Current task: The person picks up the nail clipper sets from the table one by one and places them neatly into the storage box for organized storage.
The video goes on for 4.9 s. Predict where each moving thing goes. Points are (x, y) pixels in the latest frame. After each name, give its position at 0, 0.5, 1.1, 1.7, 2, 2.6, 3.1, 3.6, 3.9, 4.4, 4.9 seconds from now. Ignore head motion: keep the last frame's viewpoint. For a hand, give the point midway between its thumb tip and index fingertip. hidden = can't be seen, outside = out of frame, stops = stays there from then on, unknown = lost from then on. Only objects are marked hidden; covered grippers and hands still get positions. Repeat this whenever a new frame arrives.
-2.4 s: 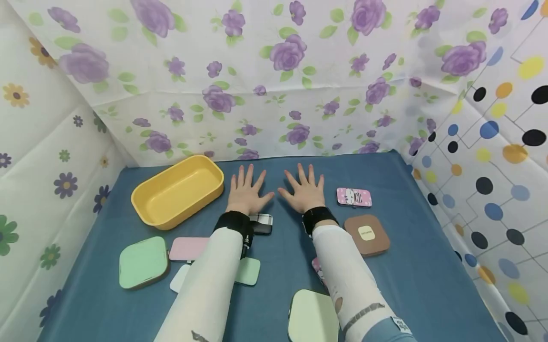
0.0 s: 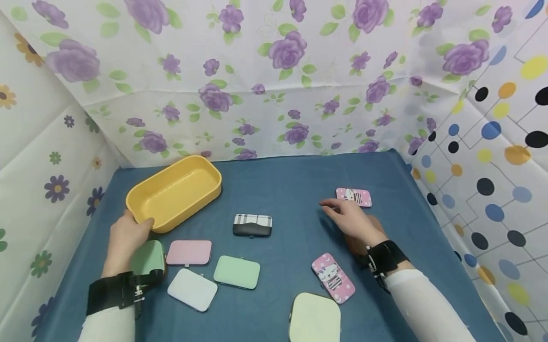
yellow plastic storage box: (174, 194) (203, 190) (256, 185) (282, 187) stops
brown square nail clipper case: (365, 236) (365, 236) (365, 236) (365, 236) (365, 236) (365, 234) (365, 235) (365, 234) (359, 231) (334, 206) (301, 191)
left hand: (141, 216) (167, 208) (214, 185) (240, 185) stops
right hand: (317, 204) (318, 206) (322, 206) (344, 202) (355, 208) (358, 222) (361, 226) (362, 222) (355, 216) (331, 195) (305, 181)

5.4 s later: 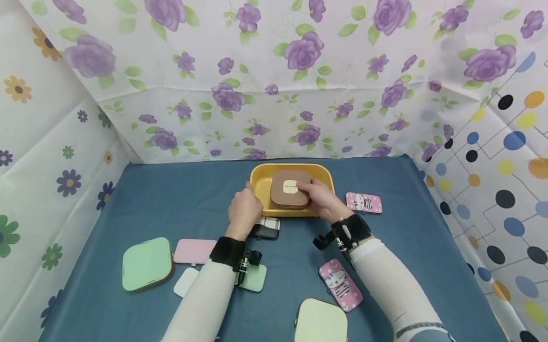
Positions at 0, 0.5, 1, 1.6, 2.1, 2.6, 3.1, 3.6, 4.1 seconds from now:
brown square nail clipper case: (290, 189) (282, 187) (279, 189) (272, 190) stops
right hand: (295, 179) (286, 177) (281, 179) (276, 182) (274, 184) (274, 188) (274, 188) (275, 188) (280, 182)

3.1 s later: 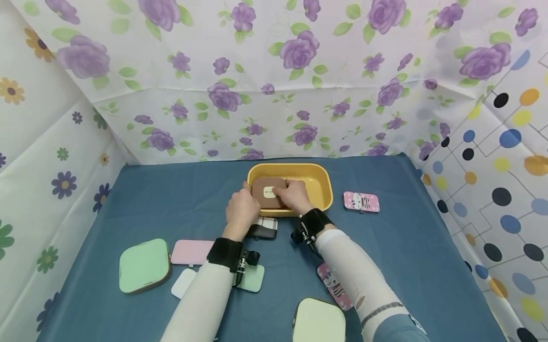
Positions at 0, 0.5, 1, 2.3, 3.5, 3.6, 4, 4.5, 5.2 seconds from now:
right hand: (272, 187) (273, 188) (277, 181) (293, 201) (304, 294) (305, 302) (305, 314) stops

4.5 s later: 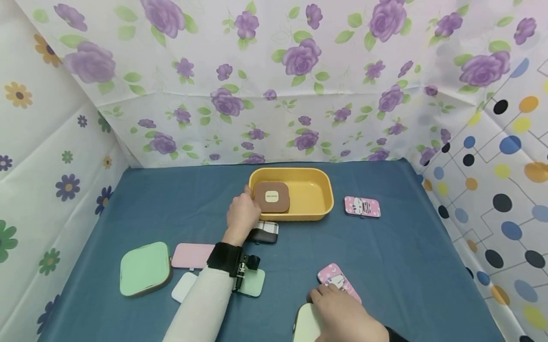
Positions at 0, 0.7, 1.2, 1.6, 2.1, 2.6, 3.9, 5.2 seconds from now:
cream square nail clipper case: (315, 327) (314, 326) (314, 327) (313, 327) (307, 329) (299, 299) (310, 192) (306, 196)
right hand: (304, 322) (306, 322) (307, 320) (307, 320) (294, 326) (288, 280) (310, 177) (301, 182)

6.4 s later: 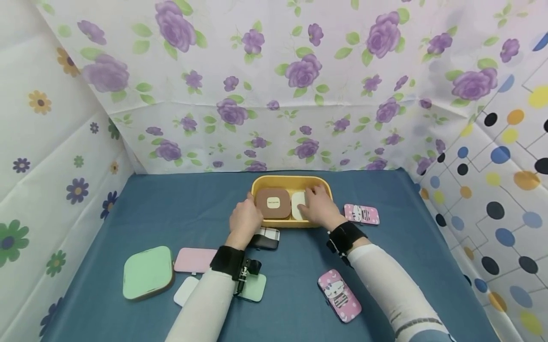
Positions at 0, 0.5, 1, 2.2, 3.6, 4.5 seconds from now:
right hand: (299, 194) (294, 196) (296, 196) (298, 207) (306, 192) (326, 211)

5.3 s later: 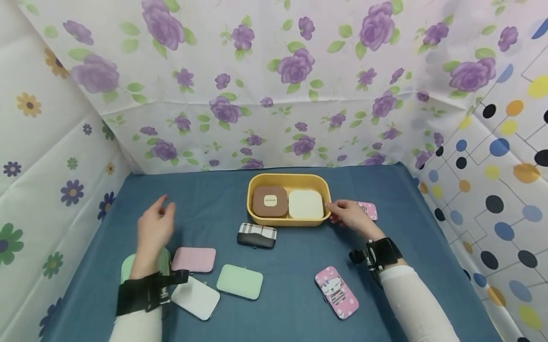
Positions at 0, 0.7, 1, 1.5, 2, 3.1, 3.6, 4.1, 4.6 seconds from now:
mint green square nail clipper case: (146, 273) (146, 273) (146, 272) (145, 272) (142, 269) (147, 247) (172, 232) (210, 215) (256, 205)
left hand: (168, 198) (135, 247) (140, 255) (139, 260) (138, 259) (131, 232) (154, 219) (196, 201) (240, 191)

